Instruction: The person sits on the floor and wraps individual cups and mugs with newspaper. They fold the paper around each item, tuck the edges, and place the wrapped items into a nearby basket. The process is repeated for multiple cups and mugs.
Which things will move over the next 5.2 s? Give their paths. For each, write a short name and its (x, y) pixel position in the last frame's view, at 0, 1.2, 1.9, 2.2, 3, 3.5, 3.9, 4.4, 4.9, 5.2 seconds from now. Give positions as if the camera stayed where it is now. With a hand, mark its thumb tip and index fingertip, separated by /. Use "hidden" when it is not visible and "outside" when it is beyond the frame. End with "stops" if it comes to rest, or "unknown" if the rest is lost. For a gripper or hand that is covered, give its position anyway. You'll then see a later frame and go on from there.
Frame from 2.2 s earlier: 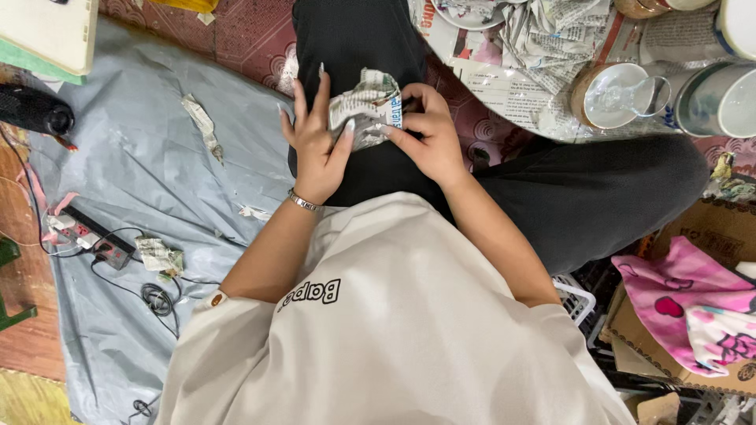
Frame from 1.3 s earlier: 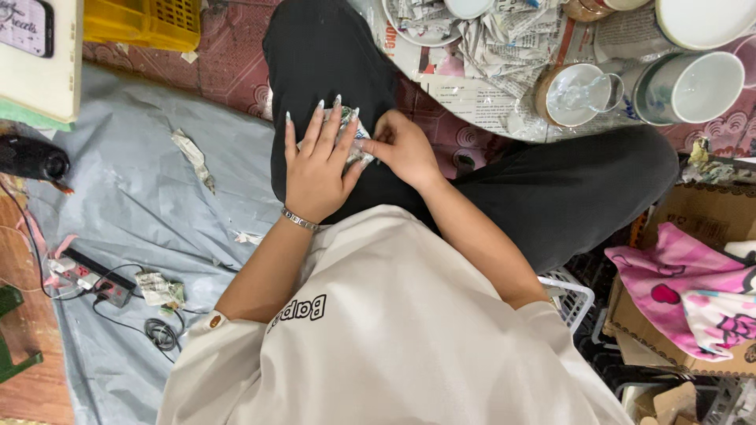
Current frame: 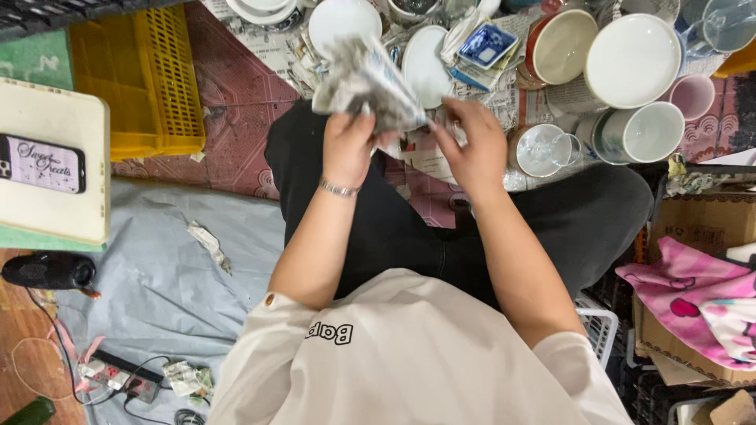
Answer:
small folded newspaper piece: (366, 85) (394, 69) (391, 68) (394, 53) stops
left hand: (371, 110)/(380, 110) (402, 88)/(388, 101) (400, 98)/(375, 70) (405, 91)/(379, 66) (406, 78)/(372, 41) (380, 67)/(371, 44) (385, 62)/(389, 52) (385, 62)/(390, 54) (382, 67)/(384, 58) (380, 66)/(382, 61)
right hand: (433, 131)/(447, 104) (426, 99)/(430, 79) (405, 122)/(429, 69) (415, 142)/(438, 91) outside outside outside outside outside outside

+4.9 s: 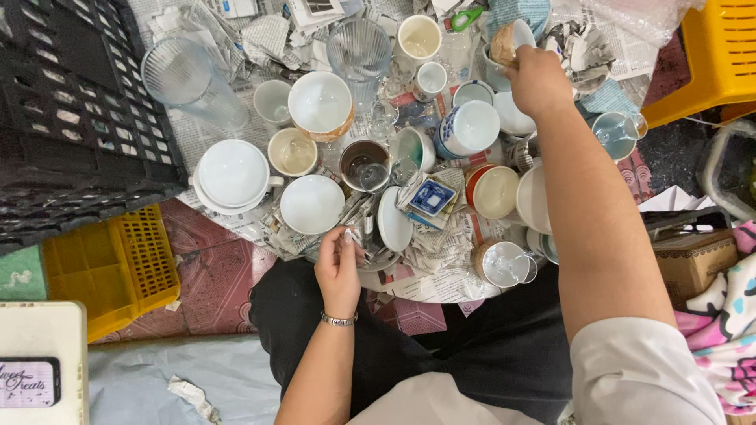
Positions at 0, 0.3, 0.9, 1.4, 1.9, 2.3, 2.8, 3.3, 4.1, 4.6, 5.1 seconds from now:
small brown cup with white inside: (510, 42) (512, 39) (516, 30) (487, 34) (472, 44) (475, 47) (472, 48) (472, 45) (472, 45) (472, 45) hidden
light blue floral bowl: (496, 70) (492, 67) (485, 53) (465, 57) (455, 68) (455, 69) (459, 74) (459, 74) (459, 74) (459, 74) hidden
large newspaper sheet with blue dot: (582, 54) (582, 54) (582, 54) (582, 54) (582, 54) (582, 54) (582, 54) (548, 44) (537, 54) (549, 65) (507, 186)
left hand: (350, 241)/(350, 231) (348, 241)/(348, 232) (349, 242)/(348, 233) (352, 241)/(350, 233) (352, 240)/(350, 232) (353, 240)/(350, 233) (349, 242)/(347, 236) (349, 243)/(347, 238) (335, 242)/(340, 236) (335, 243)/(339, 237) (339, 282)/(340, 270)
right hand: (507, 72)/(520, 65) (510, 58)/(522, 56) (511, 32)/(513, 41) (476, 58)/(497, 60) (470, 85)/(474, 65) (497, 77)/(487, 78) (492, 73)/(484, 60) (544, 45)/(563, 33) (541, 74)/(555, 67) (582, 68)/(581, 62) (652, 190)/(655, 179)

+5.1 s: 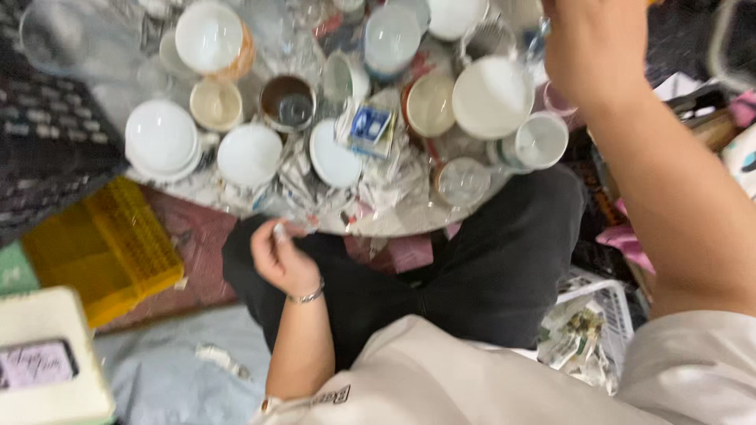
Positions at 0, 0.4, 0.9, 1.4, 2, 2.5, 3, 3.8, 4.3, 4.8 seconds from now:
large newspaper sheet with blue dot: (458, 115) (421, 266) (412, 280) (419, 283) (419, 269) (407, 263) (415, 303) (427, 277) (407, 275) (413, 275)
left hand: (280, 224)/(282, 215) (392, 288)/(387, 250) (373, 279)/(391, 251) (384, 284)/(398, 247) (367, 259)/(395, 241) (362, 259)/(390, 239) (387, 262)/(406, 248) (371, 250)/(384, 234) (429, 327)/(438, 308) (403, 300)/(399, 291)
right hand: (563, 63)/(558, 49) (435, 339)/(426, 327) (426, 287)/(436, 241) (438, 255)/(440, 252) (447, 270)/(454, 255) (420, 283)/(418, 263) (390, 291)/(393, 274) (451, 265)/(454, 237) (459, 261)/(461, 238) (456, 274)/(452, 251)

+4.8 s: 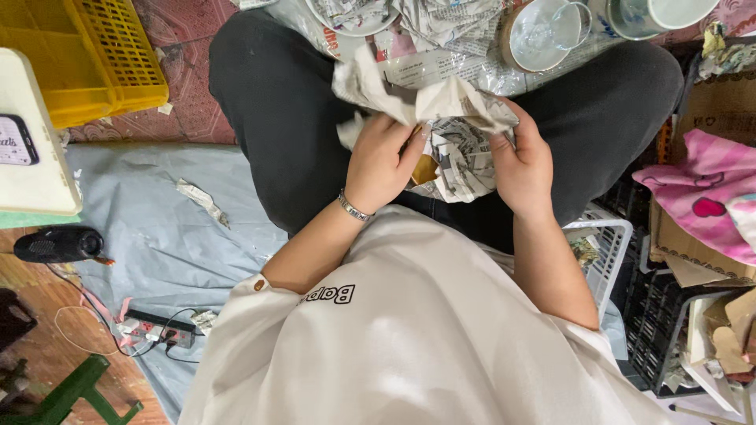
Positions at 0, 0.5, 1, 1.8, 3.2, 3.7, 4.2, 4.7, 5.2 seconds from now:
large newspaper sheet with blue dot: (439, 124) (451, 117) (445, 131) (477, 189) (422, 128) (398, 130) (398, 133) (416, 90) (432, 107)
round wooden dish: (424, 169) (432, 129) (425, 154) (434, 131) outside outside outside hidden hidden
left hand: (423, 138)/(421, 128) (415, 146)/(414, 118) (395, 147)/(398, 136) (388, 113)/(384, 78) (397, 112)/(408, 93) (391, 106)/(395, 85) (379, 101)/(389, 89) (388, 85)/(392, 64) (370, 107)/(388, 126)
right hand: (492, 132)/(498, 103) (504, 122)/(492, 108) (507, 129)/(498, 114) (504, 138)/(490, 125) outside outside outside outside (447, 123)/(512, 37)

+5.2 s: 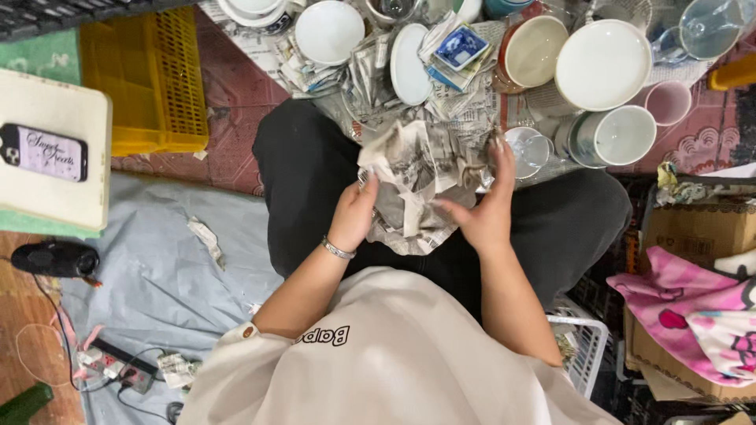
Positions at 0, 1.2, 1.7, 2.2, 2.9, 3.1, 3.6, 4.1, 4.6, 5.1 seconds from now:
large newspaper sheet with blue dot: (423, 183) (347, 205) (353, 169) (333, 206) (314, 201) (316, 201) (316, 209) (313, 202) (312, 201) (303, 195)
left hand: (372, 174)/(385, 192) (338, 241)/(339, 211) (342, 223)/(322, 160) (315, 218)/(291, 176) (258, 216)/(271, 200) (257, 228)/(277, 212) (285, 270)/(276, 254) (294, 269)/(262, 224) (223, 264)/(226, 259) (236, 239)/(242, 246)
right hand: (433, 198)/(489, 143) (414, 154)/(437, 119) (434, 143)/(458, 117) (399, 177)/(415, 130) (393, 215)/(358, 205) (378, 225)/(346, 212) (379, 219)/(372, 206) (383, 196)/(376, 195) (399, 207)/(394, 202) (383, 218)/(376, 211)

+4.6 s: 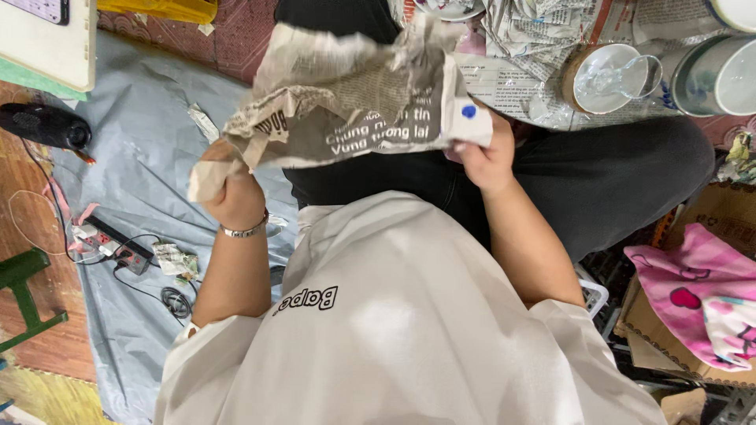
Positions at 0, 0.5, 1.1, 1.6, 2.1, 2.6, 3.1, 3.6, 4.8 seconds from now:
large newspaper sheet with blue dot: (354, 104) (341, 96) (352, 75) (357, 60) (348, 50) (342, 63) (343, 56) (339, 59) (321, 53)
left hand: (238, 155)/(241, 150) (254, 129)/(260, 140) (377, 140)/(348, 75) (374, 138)/(338, 60) (375, 140)/(346, 72) (377, 146)/(350, 90) (376, 141)/(362, 81) (313, 100)/(267, 54) (347, 125)/(308, 74)
right hand: (452, 137)/(447, 130) (425, 147)/(419, 137) (425, 142)/(418, 134) (423, 56)/(414, 46) (369, 53)/outside (356, 58)/(350, 47) (369, 45)/(375, 7) (372, 21)/(374, 9) (424, 51)/(435, 9)

